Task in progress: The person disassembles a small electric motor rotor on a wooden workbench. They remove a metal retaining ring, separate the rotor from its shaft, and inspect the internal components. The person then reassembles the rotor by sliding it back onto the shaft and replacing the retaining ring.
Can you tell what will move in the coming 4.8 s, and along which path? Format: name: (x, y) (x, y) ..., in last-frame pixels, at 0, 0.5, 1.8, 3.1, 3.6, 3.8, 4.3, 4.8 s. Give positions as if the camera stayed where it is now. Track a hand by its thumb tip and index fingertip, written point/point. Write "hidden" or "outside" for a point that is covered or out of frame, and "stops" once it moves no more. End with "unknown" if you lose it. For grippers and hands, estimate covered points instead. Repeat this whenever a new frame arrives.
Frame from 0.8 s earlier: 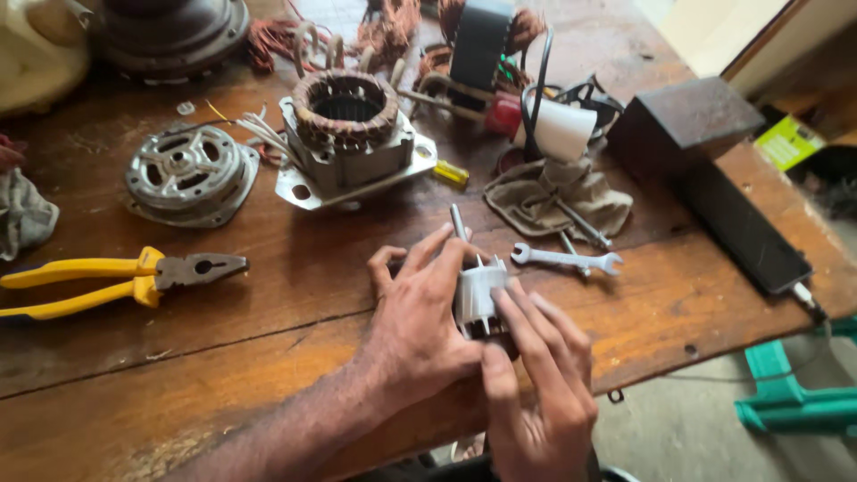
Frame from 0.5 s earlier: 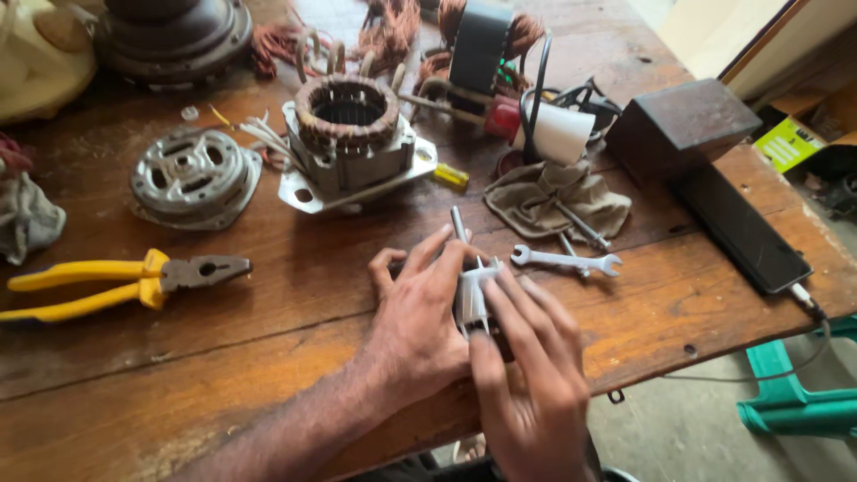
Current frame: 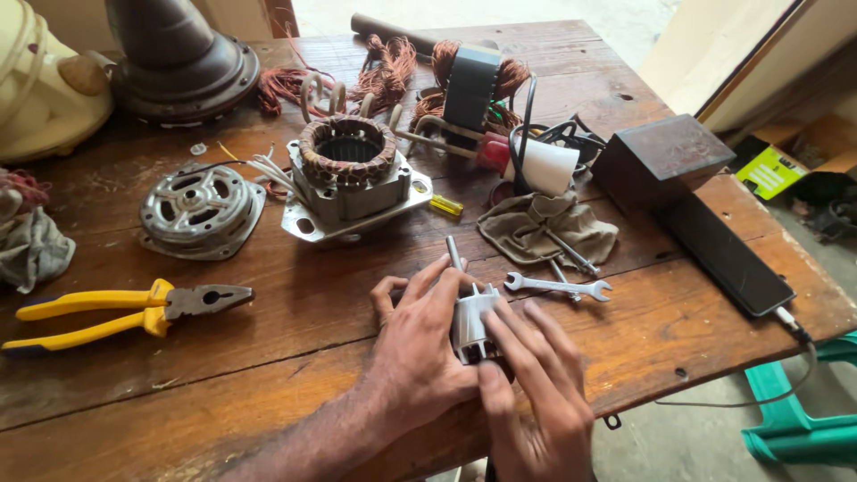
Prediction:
left hand: (498, 362)/(474, 288) (491, 356)/(474, 287) (498, 337)/(482, 284) (494, 350)/(484, 288) (497, 352)/(488, 285) (504, 356)/(485, 290) (500, 353)/(488, 288) (515, 361)/(494, 288)
right hand: (493, 364)/(497, 317) (475, 366)/(495, 304) (477, 359)/(484, 302) (464, 359)/(480, 305) (469, 360)/(491, 303) (482, 364)/(502, 306) (471, 360)/(491, 304) (488, 362)/(498, 311)

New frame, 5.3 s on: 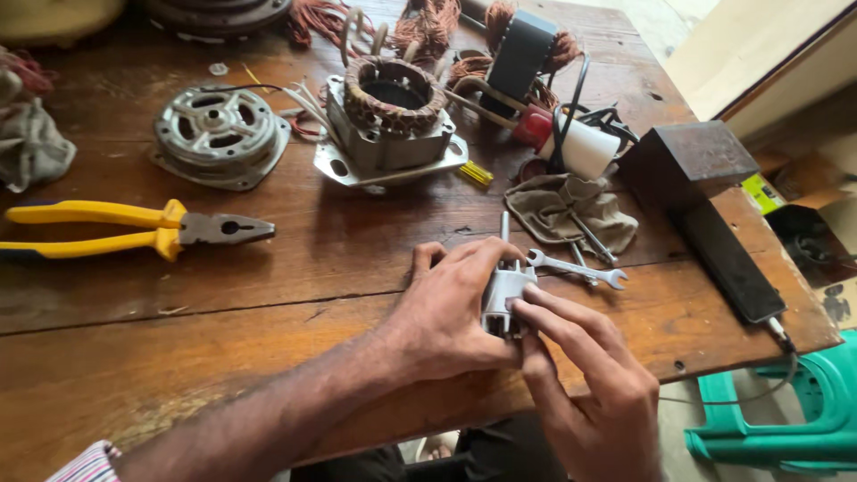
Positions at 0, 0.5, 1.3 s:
left hand: (525, 355)/(520, 262) (518, 361)/(512, 257) (501, 361)/(533, 245)
right hand: (534, 347)/(529, 306) (561, 285)/(574, 250) (569, 285)/(585, 269)

